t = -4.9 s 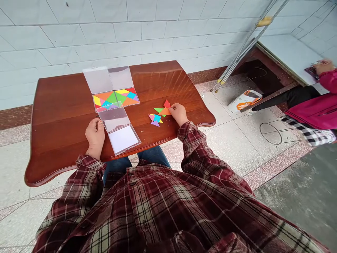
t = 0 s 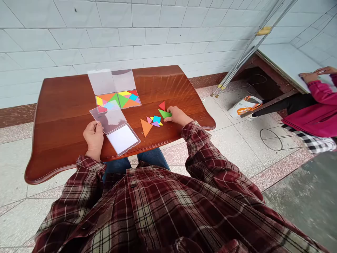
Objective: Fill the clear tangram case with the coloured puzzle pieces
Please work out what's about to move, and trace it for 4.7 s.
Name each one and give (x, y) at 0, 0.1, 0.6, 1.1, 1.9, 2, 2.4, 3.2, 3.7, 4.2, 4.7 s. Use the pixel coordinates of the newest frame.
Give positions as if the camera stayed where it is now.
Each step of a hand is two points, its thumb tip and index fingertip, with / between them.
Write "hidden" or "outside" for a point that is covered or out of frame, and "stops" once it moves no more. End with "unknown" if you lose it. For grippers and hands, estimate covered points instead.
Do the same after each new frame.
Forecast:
large orange triangle: (146, 127) (146, 127) (146, 127) (146, 127) (146, 127) (146, 127) (143, 128) (142, 131) (143, 129) (121, 140) (118, 145)
large green triangle: (165, 115) (167, 114) (134, 132) (116, 138) (118, 135) stops
right hand: (164, 122)/(166, 113) (166, 122)/(168, 114) (146, 131)/(144, 130) (127, 133)/(123, 131) (148, 122)/(146, 121) (153, 122)/(152, 120) (142, 134)/(145, 123) (147, 128)/(147, 126) (148, 127)/(149, 126) (126, 138)/(127, 136) (123, 140)/(124, 140)

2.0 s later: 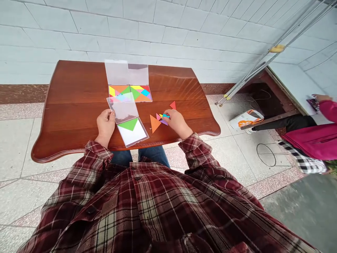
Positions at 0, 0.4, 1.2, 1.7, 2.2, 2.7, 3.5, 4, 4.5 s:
large orange triangle: (154, 124) (153, 122) (152, 125) (153, 123) (131, 131) (126, 136) stops
right hand: (162, 119)/(161, 117) (149, 129)/(153, 118) (156, 123)/(155, 122) (158, 122)/(157, 122) (135, 129)/(135, 128) (130, 132)/(132, 132) (169, 110)/(168, 110) unknown

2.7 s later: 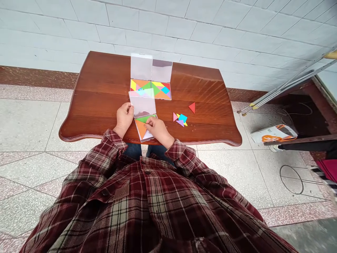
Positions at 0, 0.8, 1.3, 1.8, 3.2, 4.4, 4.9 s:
red triangle: (192, 108) (192, 108) (192, 105) (192, 103) (156, 134) stops
right hand: (146, 125)/(147, 126) (188, 109)/(187, 109) unknown

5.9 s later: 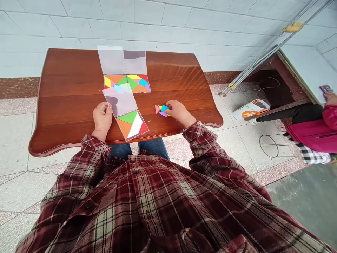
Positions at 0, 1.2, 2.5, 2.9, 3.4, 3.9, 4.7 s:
yellow parallelogram: (161, 108) (163, 110) (132, 136) stops
blue square: (165, 108) (165, 108) (165, 108) (165, 108) (165, 108) (157, 108) (137, 122)
right hand: (167, 111)/(166, 107) (163, 113)/(164, 110) (137, 135)/(133, 133) (139, 133)/(134, 132) (159, 108)/(156, 107) (156, 111)/(160, 106) (138, 126)/(139, 119)

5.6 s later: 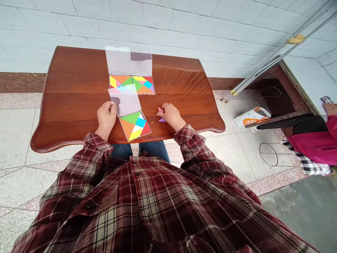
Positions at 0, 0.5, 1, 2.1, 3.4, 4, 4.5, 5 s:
small pink triangle: (161, 110) (151, 112) (134, 129) stops
small purple triangle: (162, 120) (162, 120) (162, 120) hidden (141, 117) stops
right hand: (159, 114)/(162, 110) (152, 114)/(152, 115) (137, 127)/(138, 130) (159, 116)/(155, 117) (146, 117)/(144, 118) (144, 114)/(142, 113) (145, 114)/(144, 115) (145, 115)/(144, 117)

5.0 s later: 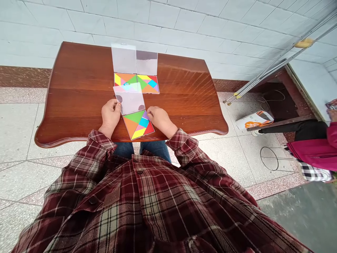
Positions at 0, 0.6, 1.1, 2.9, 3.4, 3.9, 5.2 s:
clear hinged tangram case: (134, 112) (130, 111) (107, 106) (105, 79) (106, 78) (108, 77) (108, 69)
left hand: (120, 103)/(120, 105) (115, 103)/(116, 103) (89, 97)/(91, 98) (89, 64)/(91, 68) unknown
right hand: (149, 114)/(148, 116) (158, 121)/(155, 123) (155, 126)/(152, 127) (157, 129)/(155, 129) stops

